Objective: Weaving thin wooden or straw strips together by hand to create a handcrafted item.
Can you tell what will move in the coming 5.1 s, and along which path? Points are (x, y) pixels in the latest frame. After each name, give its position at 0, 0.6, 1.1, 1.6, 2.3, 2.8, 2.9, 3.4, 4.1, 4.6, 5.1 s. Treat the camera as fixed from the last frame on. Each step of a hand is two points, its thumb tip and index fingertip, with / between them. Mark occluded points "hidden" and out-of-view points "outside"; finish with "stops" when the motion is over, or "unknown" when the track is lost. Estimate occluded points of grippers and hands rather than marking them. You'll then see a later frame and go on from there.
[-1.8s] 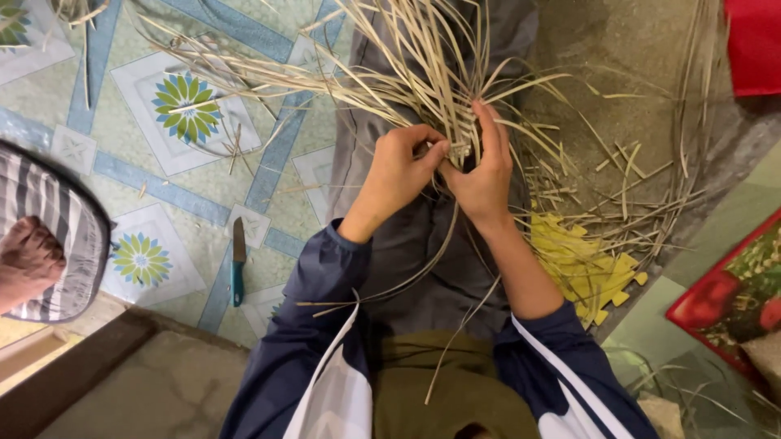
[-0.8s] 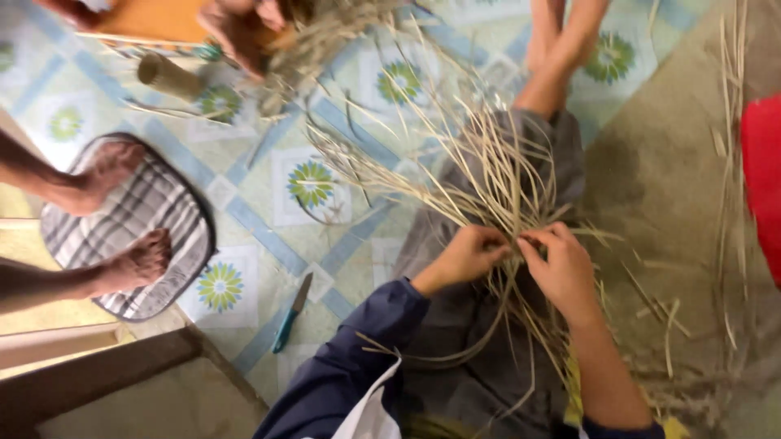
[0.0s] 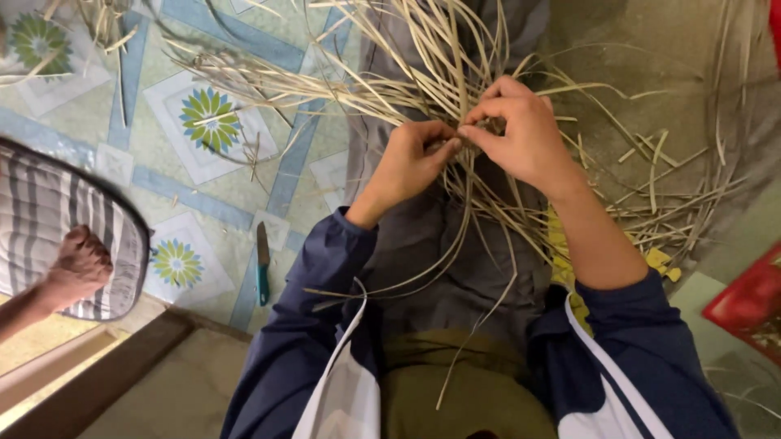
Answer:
woven straw piece with long loose strips: (464, 129) (459, 139) (454, 137) (457, 135) (455, 143) stops
left hand: (453, 146)/(456, 146) (451, 149)/(449, 156) (450, 152)/(445, 159) (449, 152)/(449, 158) (449, 167)/(447, 159) (442, 167)/(448, 157) (441, 166)/(443, 159) (449, 162)/(450, 153) (454, 161)/(451, 157) (449, 168)/(449, 160) (450, 158)/(449, 154)
right hand: (463, 132)/(468, 127) (456, 151)/(460, 162) (456, 161)/(452, 160) (439, 166)/(452, 156) (449, 131)/(465, 132) (498, 71)/(496, 57) (500, 102)/(500, 95) (455, 149)/(460, 139) (461, 165)/(456, 176) (450, 145)/(461, 139) (462, 156)/(480, 129)

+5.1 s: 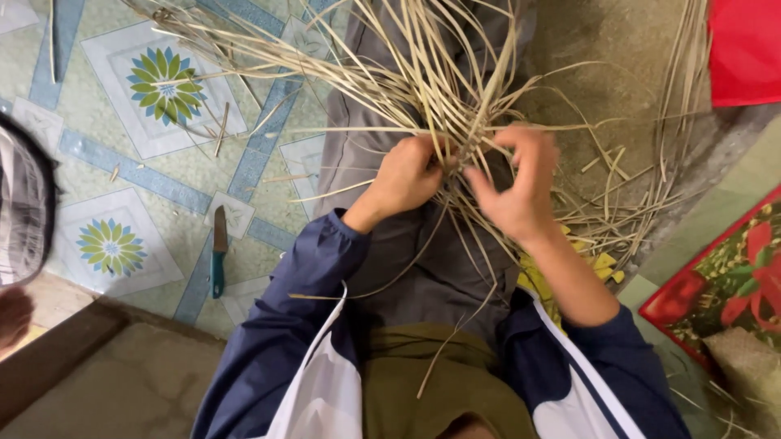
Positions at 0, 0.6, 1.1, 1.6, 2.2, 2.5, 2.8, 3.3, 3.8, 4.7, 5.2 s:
woven straw piece with long loose strips: (464, 149) (463, 143) (467, 147) (466, 152) (472, 138) (473, 135) (476, 139) (469, 139) (471, 148) stops
right hand: (466, 161)/(491, 138) (469, 154)/(467, 154) (467, 163)/(482, 135) (461, 179)/(465, 185) (454, 238)/(459, 237) (633, 266)/(637, 281) (574, 205)/(577, 200) (475, 157)/(478, 144) (473, 185)/(481, 178) (454, 184)/(481, 148) (452, 166)/(481, 148)

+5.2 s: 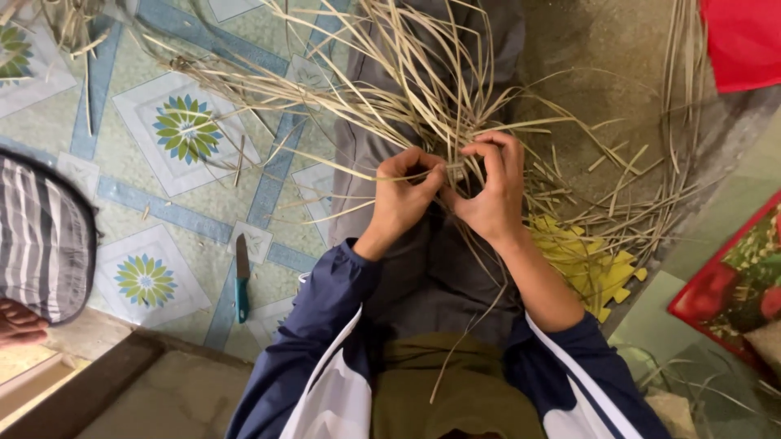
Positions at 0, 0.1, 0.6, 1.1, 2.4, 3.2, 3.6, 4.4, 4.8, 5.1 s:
left hand: (443, 170)/(444, 171) (441, 171)/(441, 173) (443, 174)/(435, 174) (440, 176)/(435, 171) (452, 193)/(444, 169) (449, 183)/(446, 151) (452, 180)/(440, 151) (448, 188)/(444, 157) (445, 184)/(436, 162) (453, 180)/(436, 169)
right hand: (440, 175)/(464, 155) (441, 175)/(463, 154) (444, 163)/(453, 151) (450, 183)/(453, 185) (453, 171)/(463, 179) (458, 177)/(463, 178) (455, 190)/(464, 197) (454, 169)/(463, 168) (517, 169)/(518, 140) (512, 159)/(512, 141)

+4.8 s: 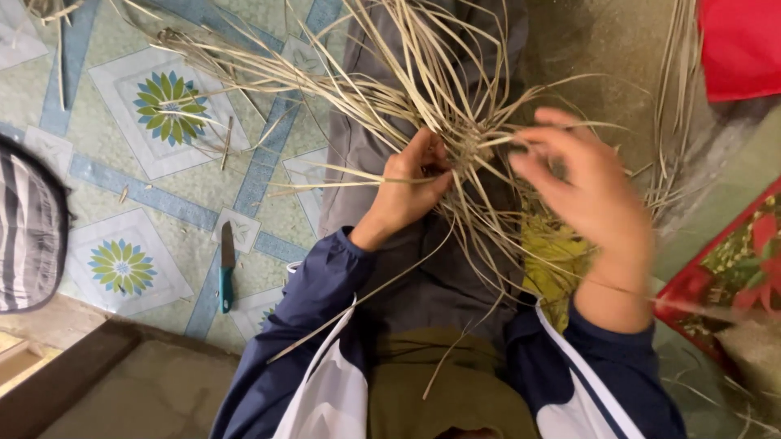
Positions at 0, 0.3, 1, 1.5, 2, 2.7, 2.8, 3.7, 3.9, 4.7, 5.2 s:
left hand: (450, 178)/(443, 156) (458, 175)/(444, 163) (461, 184)/(462, 173) (466, 182)/(462, 173) (458, 188)/(465, 170) (448, 180)/(447, 175) (449, 181)/(446, 175) (438, 182)/(440, 174) (441, 174)/(436, 170) (457, 171)/(442, 150) (454, 176)/(439, 149)
right hand: (525, 167)/(528, 138) (522, 157)/(523, 138) (493, 166)/(495, 174) (487, 170)/(497, 161) (456, 190)/(468, 185) (445, 163)/(456, 154) (445, 164)/(457, 156) (449, 157)/(457, 157) (442, 151)/(459, 156) (452, 182)/(464, 180) (446, 186)/(464, 178)

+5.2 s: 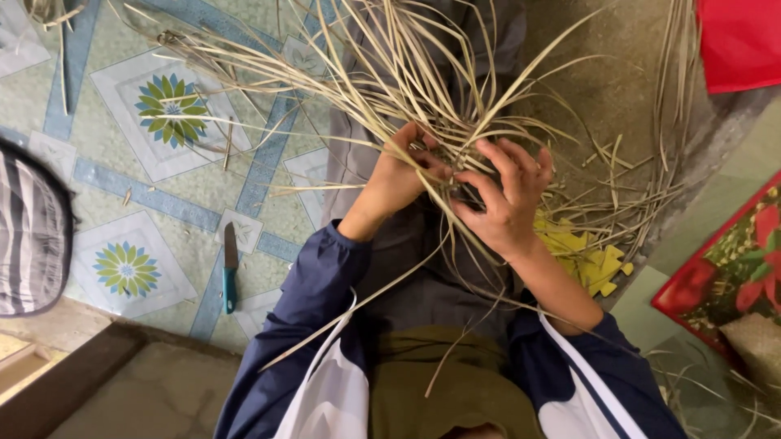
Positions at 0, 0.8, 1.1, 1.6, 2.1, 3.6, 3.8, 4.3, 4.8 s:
left hand: (450, 172)/(435, 146) (457, 183)/(441, 153) (456, 180)/(447, 159) (448, 176)/(451, 168) (455, 172)/(454, 162) (450, 164)/(450, 152) (446, 166)/(441, 155) (444, 170)/(443, 164) (446, 175)/(448, 165)
right hand: (442, 182)/(460, 174) (458, 163)/(467, 167) (451, 151)/(461, 156) (464, 154)/(467, 144) (458, 191)/(462, 200) (494, 179)/(478, 173) (464, 157)/(462, 150) (459, 171)/(462, 159) (438, 172)/(430, 171)

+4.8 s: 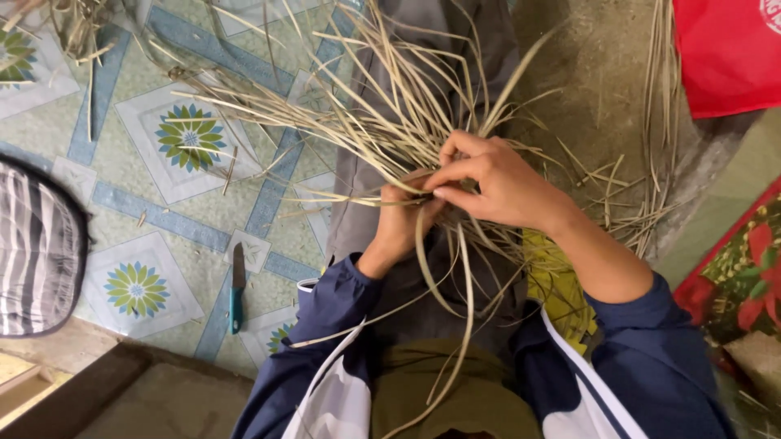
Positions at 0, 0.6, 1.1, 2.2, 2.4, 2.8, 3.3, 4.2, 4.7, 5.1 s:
left hand: (448, 194)/(449, 184) (450, 187)/(446, 183) (446, 183)/(439, 179) (448, 182)/(435, 162) (453, 185)/(441, 168) (439, 186)/(446, 172) (453, 187)/(450, 175) (445, 181)/(441, 170) (443, 179)/(434, 164) (445, 175)/(434, 159)
right hand: (440, 191)/(433, 190) (452, 164)/(455, 160) (459, 205)/(454, 206) (448, 167)/(455, 166) (450, 151)/(455, 153) (485, 153)/(528, 120) (430, 209)/(440, 194) (453, 163)/(457, 157) (451, 185)/(451, 193) (419, 247)/(423, 239)

